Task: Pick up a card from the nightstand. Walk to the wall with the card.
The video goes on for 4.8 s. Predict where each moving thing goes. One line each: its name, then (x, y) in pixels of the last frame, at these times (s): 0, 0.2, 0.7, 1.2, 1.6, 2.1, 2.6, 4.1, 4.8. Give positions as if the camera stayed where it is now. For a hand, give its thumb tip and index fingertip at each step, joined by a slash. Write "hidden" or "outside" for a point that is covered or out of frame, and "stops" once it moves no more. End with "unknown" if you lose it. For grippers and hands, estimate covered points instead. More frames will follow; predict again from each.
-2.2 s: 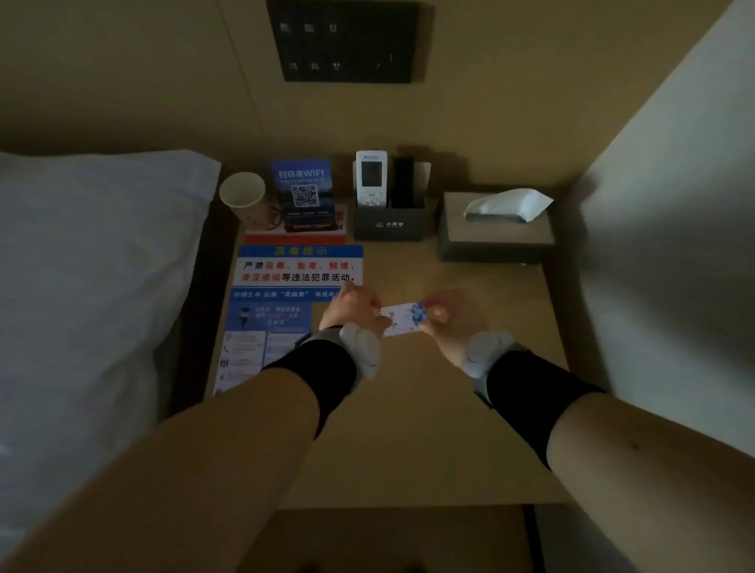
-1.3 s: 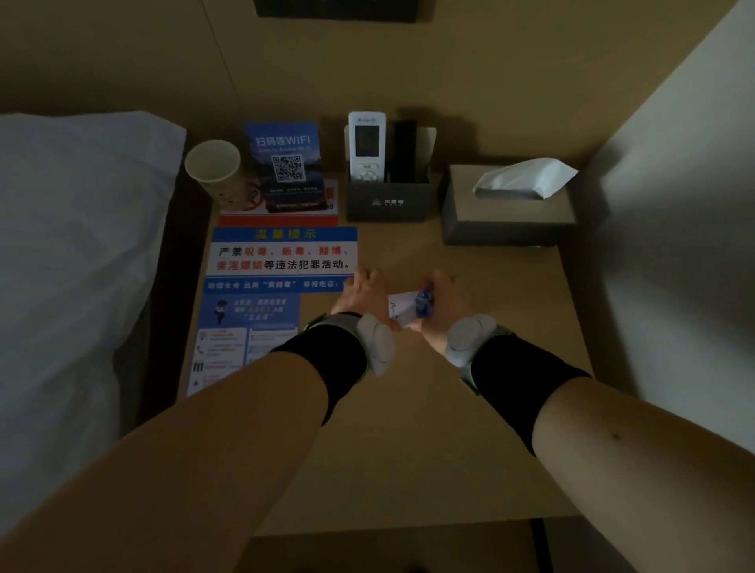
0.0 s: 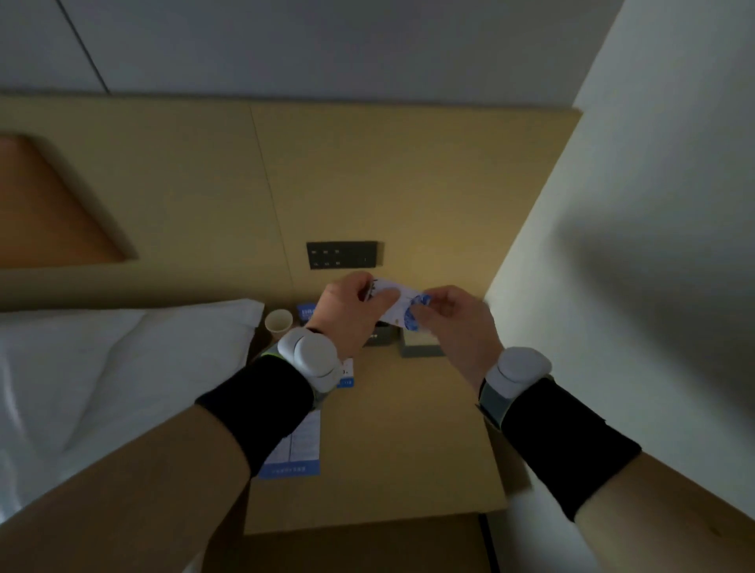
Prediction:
white and blue key card: (399, 304) (420, 254) (572, 49) outside hidden hidden hidden hidden hidden
left hand: (394, 286)/(375, 306) (413, 231)/(380, 251) outside/(506, 83) outside unknown
right hand: (416, 307)/(420, 302) (438, 262)/(444, 258) (602, 60)/(625, 52) unknown

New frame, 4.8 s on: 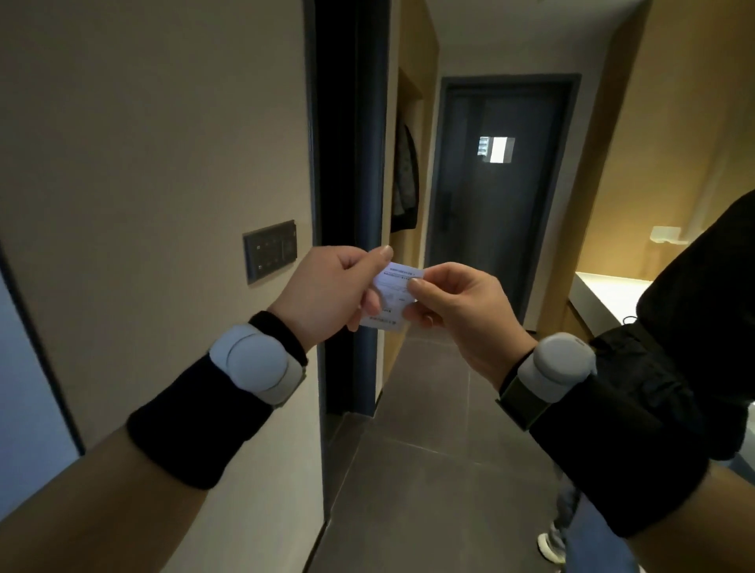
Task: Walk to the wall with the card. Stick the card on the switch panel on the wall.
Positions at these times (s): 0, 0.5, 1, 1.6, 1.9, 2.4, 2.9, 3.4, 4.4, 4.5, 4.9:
white and blue key card: (390, 295) (427, 254) (427, 236) (334, 230) (324, 237) (314, 226) (313, 216) (305, 218) (298, 226) stops
left hand: (387, 244)/(390, 285) (415, 258)/(419, 256) (415, 243)/(404, 236) (325, 223)/(330, 224) (319, 225)/(320, 228) (303, 216)/(300, 207) (303, 211)/(296, 197) (296, 218)/(289, 197) (292, 229)/(284, 208) (291, 231)/(284, 209) (294, 240)/(285, 217)
right hand: (414, 279)/(410, 285) (443, 258)/(438, 248) (432, 228)/(428, 223) (346, 242)/(341, 233) (327, 231)/(319, 213) (317, 216)/(310, 207) (314, 202)/(306, 200) (304, 203)/(297, 202) (299, 216)/(293, 216) stops

